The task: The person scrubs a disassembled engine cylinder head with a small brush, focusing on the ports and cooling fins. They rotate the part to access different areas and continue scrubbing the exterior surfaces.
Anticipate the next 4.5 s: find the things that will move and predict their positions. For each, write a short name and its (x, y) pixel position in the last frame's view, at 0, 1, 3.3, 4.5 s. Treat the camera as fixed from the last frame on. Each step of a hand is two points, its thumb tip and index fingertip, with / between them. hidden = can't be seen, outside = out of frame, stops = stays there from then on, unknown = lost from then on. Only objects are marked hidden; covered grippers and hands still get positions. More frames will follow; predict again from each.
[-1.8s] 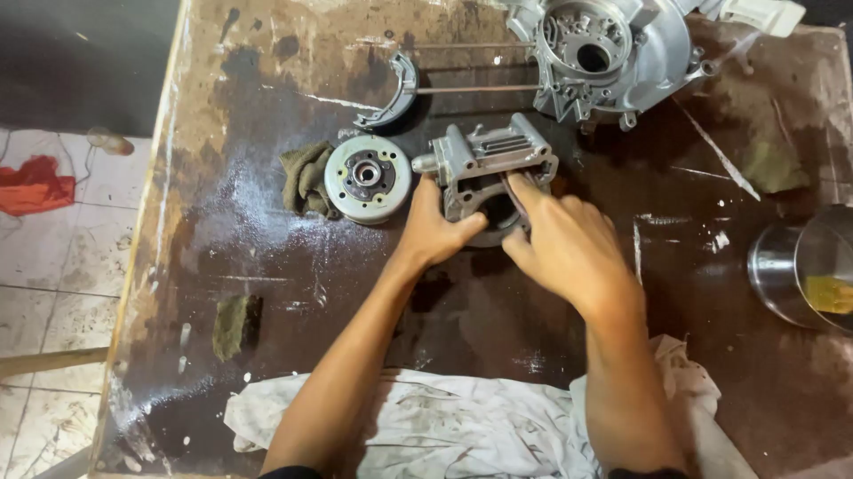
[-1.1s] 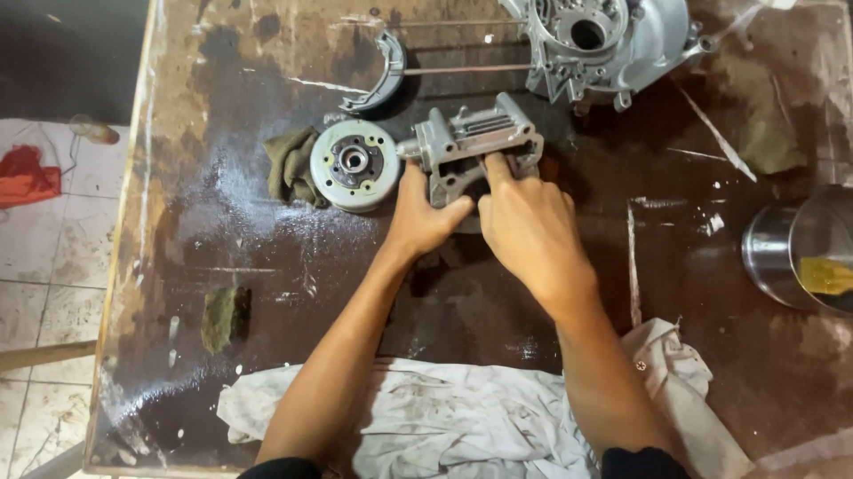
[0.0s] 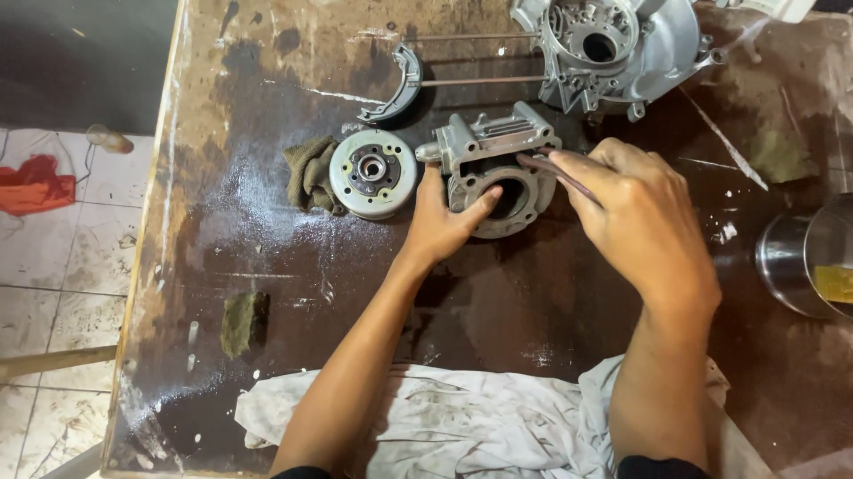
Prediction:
left hand: (498, 192)/(462, 147) (490, 205)/(467, 155) (502, 203)/(459, 163) (489, 215)/(461, 174)
right hand: (564, 185)/(555, 148) (542, 187)/(539, 167) (832, 189)/(836, 171) (527, 195)/(526, 172)

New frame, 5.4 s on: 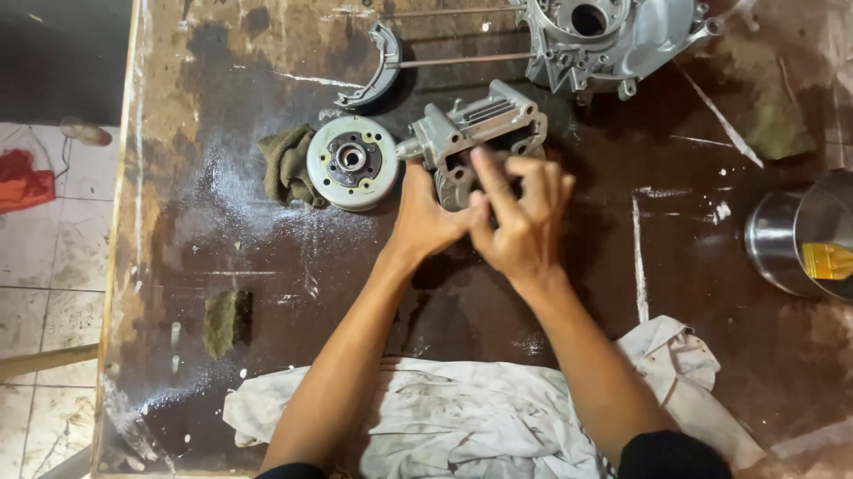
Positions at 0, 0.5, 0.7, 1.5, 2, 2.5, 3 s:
thin brown scrubbing stick: (486, 177) (467, 193) (458, 179) (502, 156) (472, 172) (492, 173) (482, 174)
left hand: (484, 200)/(461, 144) (484, 199)/(452, 140) (482, 212)/(456, 164) (491, 200)/(471, 143) (489, 204)/(461, 139) (488, 201)/(469, 150) (488, 201)/(475, 157)
right hand: (467, 200)/(475, 152) (453, 221)/(455, 177) (435, 216)/(445, 166) (461, 185)/(497, 118) (451, 208)/(468, 143) (467, 215)/(477, 158) (453, 220)/(465, 163)

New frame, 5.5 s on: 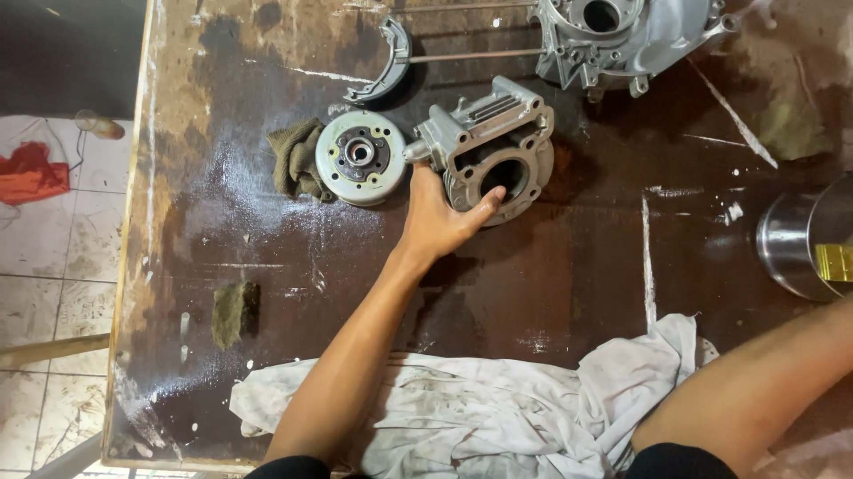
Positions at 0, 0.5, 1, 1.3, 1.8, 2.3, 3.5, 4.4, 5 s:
thin brown scrubbing stick: hidden hidden (562, 152) (552, 155) (509, 163) (563, 143) hidden (519, 154) (534, 147)
left hand: (500, 195)/(471, 147) (499, 194)/(464, 145) (494, 198)/(458, 144) (495, 199)/(457, 144) (495, 206)/(473, 149) (501, 211)/(474, 154) (478, 189)/(466, 154) (474, 186)/(461, 143) (476, 189)/(453, 148)

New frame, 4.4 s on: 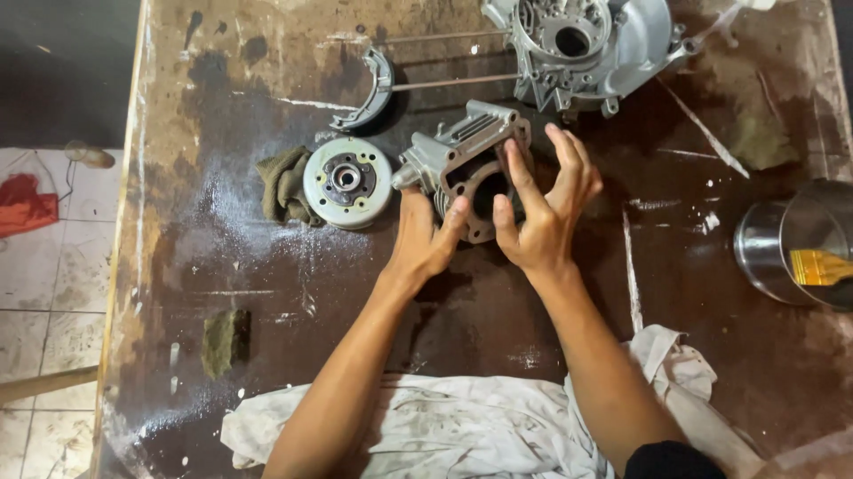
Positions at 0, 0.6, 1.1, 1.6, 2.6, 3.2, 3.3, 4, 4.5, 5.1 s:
thin brown scrubbing stick: (508, 169) (522, 162) (521, 159) (510, 160) hidden hidden (531, 162) (526, 162) (522, 177) (531, 174)
left hand: (466, 202)/(451, 160) (468, 204)/(444, 165) (470, 202)/(446, 168) (472, 204)/(447, 163) (470, 211)/(455, 165) (472, 212)/(458, 174) (476, 209)/(455, 169) (477, 215)/(455, 171) (472, 218)/(452, 165) (480, 223)/(453, 163)
right hand: (495, 195)/(509, 145) (501, 193)/(513, 142) (493, 194)/(520, 140) (478, 203)/(527, 128) (452, 234)/(474, 136) (480, 201)/(516, 119) (494, 200)/(541, 118) (516, 192)/(503, 153) (531, 195)/(517, 169) (522, 194)/(513, 168)

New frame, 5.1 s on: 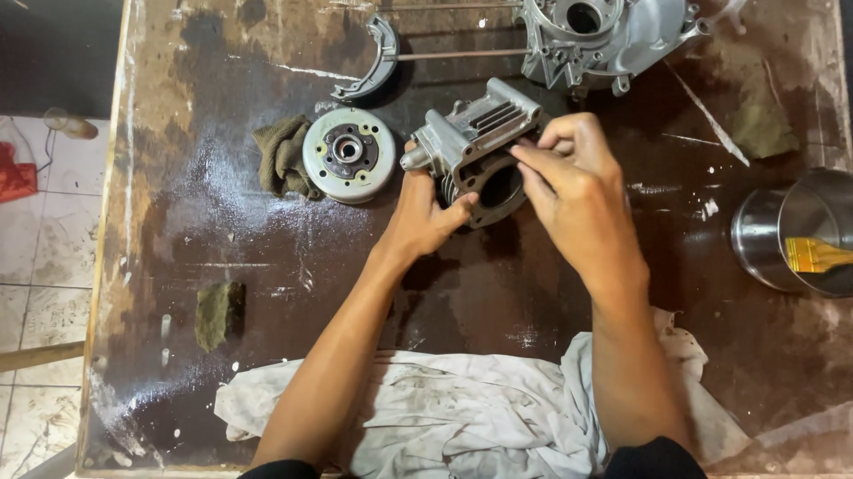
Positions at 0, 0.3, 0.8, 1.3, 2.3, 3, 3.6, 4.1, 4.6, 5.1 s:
thin brown scrubbing stick: (533, 149) (534, 154) (531, 157) (528, 159) (521, 146) (526, 146) (530, 146) (526, 158) (528, 162) (530, 166)
left hand: (478, 202)/(452, 140) (476, 202)/(450, 137) (480, 193)/(454, 139) (484, 193)/(457, 136) (479, 185)/(457, 137) (482, 191)/(462, 140) (481, 192)/(456, 139) (476, 193)/(461, 145) (479, 198)/(469, 153) (480, 194)/(456, 141)
right hand: (524, 170)/(516, 143) (525, 191)/(513, 145) (486, 205)/(499, 141) (501, 230)/(516, 147) (467, 235)/(503, 140) (437, 227)/(501, 145) (460, 207)/(504, 145) (449, 203)/(503, 151) (439, 198)/(497, 152) (440, 205)/(503, 148)

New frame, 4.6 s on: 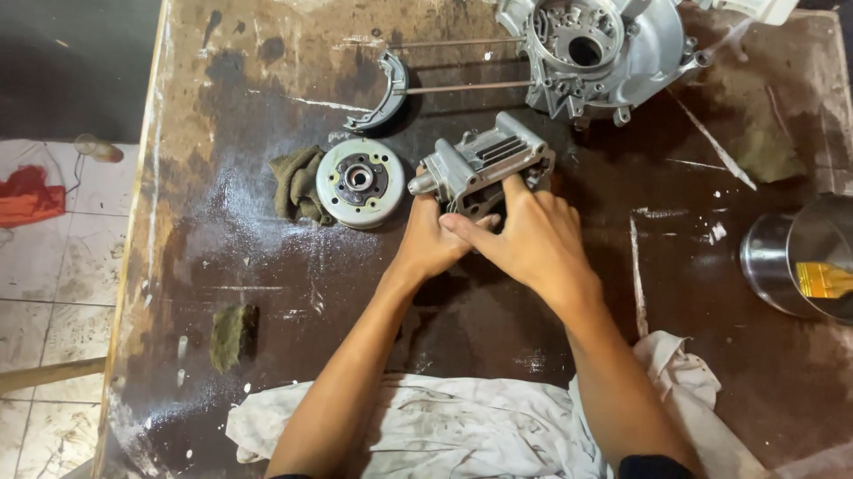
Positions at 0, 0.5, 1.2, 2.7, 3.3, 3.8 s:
thin brown scrubbing stick: (536, 189) (539, 193) (533, 180) (522, 191) (501, 203) hidden
left hand: (490, 222)/(480, 178) (491, 218)/(467, 168) (486, 216)/(472, 171) (484, 219)/(468, 166) (483, 223)/(462, 158) (483, 220)/(464, 171)
right hand: (450, 225)/(507, 179) (451, 232)/(512, 175) (453, 225)/(510, 184) (435, 251)/(495, 164) (461, 254)/(482, 189) (480, 223)/(478, 191)

